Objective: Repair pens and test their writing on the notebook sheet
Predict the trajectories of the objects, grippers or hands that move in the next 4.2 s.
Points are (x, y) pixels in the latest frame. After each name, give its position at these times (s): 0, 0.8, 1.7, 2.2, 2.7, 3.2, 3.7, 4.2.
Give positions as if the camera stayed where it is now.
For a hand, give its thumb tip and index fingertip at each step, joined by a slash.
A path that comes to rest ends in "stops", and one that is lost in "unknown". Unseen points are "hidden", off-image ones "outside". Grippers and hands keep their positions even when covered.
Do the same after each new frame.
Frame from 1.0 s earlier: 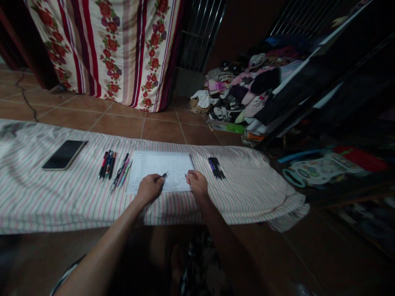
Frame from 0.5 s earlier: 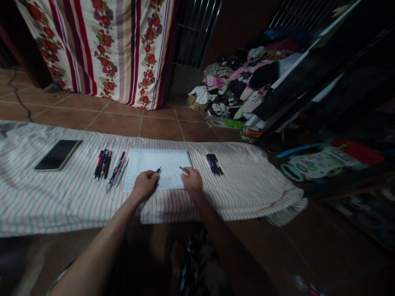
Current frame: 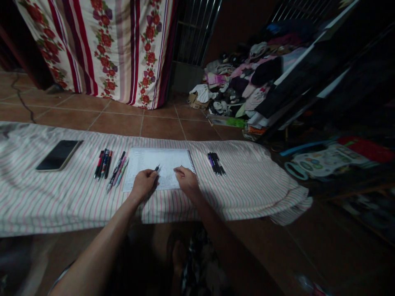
clear pen barrel: (154, 173) (153, 172) (158, 176) (158, 180) (158, 180) (158, 180) (160, 180) (163, 178)
tiny pen spring: hidden hidden hidden hidden (168, 181) (167, 185) (179, 161) (173, 155)
black rubber pen grip: (157, 169) (155, 168) (161, 173) (163, 177) (162, 176) (161, 176) (164, 176) (167, 174)
left hand: (157, 173)/(158, 177) (156, 173)/(156, 176) (161, 177)/(162, 180) (161, 183)/(163, 183) unknown
right hand: (178, 174)/(173, 170) (169, 167)/(165, 166) (171, 178)/(170, 177) (168, 174)/(167, 175) (170, 182)/(166, 181) (168, 186)/(167, 190) (181, 163)/(179, 163) (175, 155)/(173, 157)

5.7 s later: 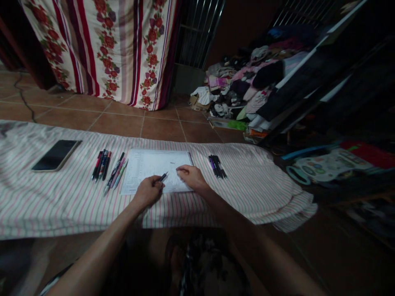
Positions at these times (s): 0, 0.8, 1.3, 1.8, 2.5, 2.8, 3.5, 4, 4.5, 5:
clear pen barrel: (160, 179) (162, 183) (157, 184) (158, 184) (160, 183) (159, 183) (169, 271) outside hidden hidden
pen ink refill: hidden (171, 177) (174, 174) (177, 167) (176, 168) stops
black rubber pen grip: (164, 176) (166, 180) (162, 182) (163, 181) (164, 180) (164, 180) (178, 264) outside hidden hidden
right hand: (179, 173)/(176, 171) (173, 173)/(174, 174) (183, 167)/(184, 168) (186, 163)/(188, 165) (184, 166)/(186, 167) (188, 167)/(189, 167) (180, 265)/(181, 250) outside unknown

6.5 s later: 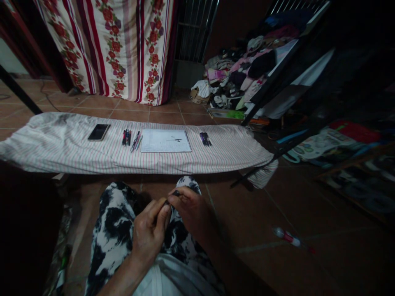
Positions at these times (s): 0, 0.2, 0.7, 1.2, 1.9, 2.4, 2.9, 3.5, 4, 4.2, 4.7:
clear pen barrel: (166, 202) (167, 202) (166, 201) (168, 202) (165, 199) (165, 197) (168, 191) (165, 190) (166, 188) (167, 187) (171, 180)
black rubber pen grip: (175, 194) (175, 193) (173, 193) (174, 194) (171, 192) (171, 189) (174, 180) (185, 169) (183, 170) (182, 172) (187, 163)
left hand: (166, 207)/(170, 201) (168, 206)/(172, 201) (169, 203)/(172, 200) (170, 206)/(173, 203) (168, 202)/(170, 198) (167, 199)/(169, 197) (167, 195)/(169, 194) (167, 194)/(166, 194) (168, 193)/(166, 192) (169, 191)/(167, 191) (173, 180)/(171, 181)
right hand: (171, 196)/(169, 198) (173, 197)/(169, 199) (167, 199)/(168, 192) (173, 199)/(168, 185) (170, 197)/(176, 175) (170, 192)/(173, 174) (176, 180)/(177, 168) (186, 168)/(185, 163) (184, 169)/(182, 162) (184, 170)/(183, 161) (187, 164)/(188, 160)

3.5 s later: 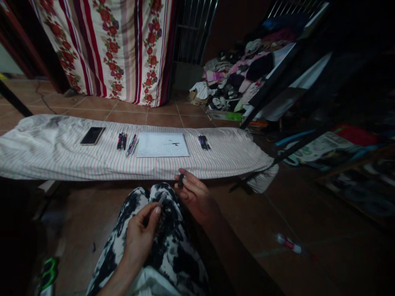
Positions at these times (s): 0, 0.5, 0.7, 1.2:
clear pen barrel: (160, 202) (161, 200) (162, 199) (166, 190)
black rubber pen grip: (181, 179) (179, 180) (178, 181) (184, 170)
left hand: (161, 207)/(161, 206) (162, 206)/(161, 204) (163, 204)/(162, 202) (168, 190)/(167, 191)

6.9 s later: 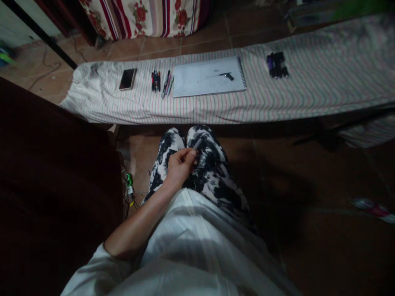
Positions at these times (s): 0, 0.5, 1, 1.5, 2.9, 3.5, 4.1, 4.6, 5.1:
clear pen barrel: (194, 148) (199, 124) (197, 101) (212, 106) (211, 122) (214, 117) (232, 91) (224, 79) (226, 78)
left hand: (197, 149)/(198, 153) (201, 130)/(206, 133) (200, 106)/(202, 108) (212, 113)/(218, 114) (217, 127)/(219, 125) (219, 122)/(220, 122) (234, 91)/(233, 95) (221, 80)/(219, 86) (223, 82)/(223, 93)

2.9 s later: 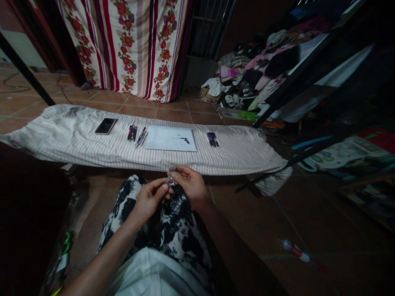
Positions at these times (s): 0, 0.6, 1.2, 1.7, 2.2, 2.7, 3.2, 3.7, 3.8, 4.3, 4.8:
clear pen barrel: (169, 180) (171, 175) (184, 157) (181, 147) (180, 149) (178, 171) (178, 177) (177, 180) (177, 182) (177, 188) (174, 184)
left hand: (172, 185)/(175, 182) (174, 180)/(176, 178) (185, 158)/(186, 158) (178, 148)/(178, 150) (178, 152)/(179, 157) (172, 177)/(176, 173) (171, 183)/(174, 176) (169, 184)/(173, 181) (170, 188)/(174, 181) (170, 189)/(175, 193) (166, 186)/(171, 188)
right hand: (170, 173)/(170, 171) (173, 168)/(172, 168) (188, 146)/(186, 147) (182, 139)/(182, 140) (184, 142)/(183, 143) (185, 162)/(183, 168) (184, 172)/(187, 184) (185, 178)/(189, 189) (185, 184)/(186, 192) (181, 191)/(187, 198) (183, 182)/(179, 189)

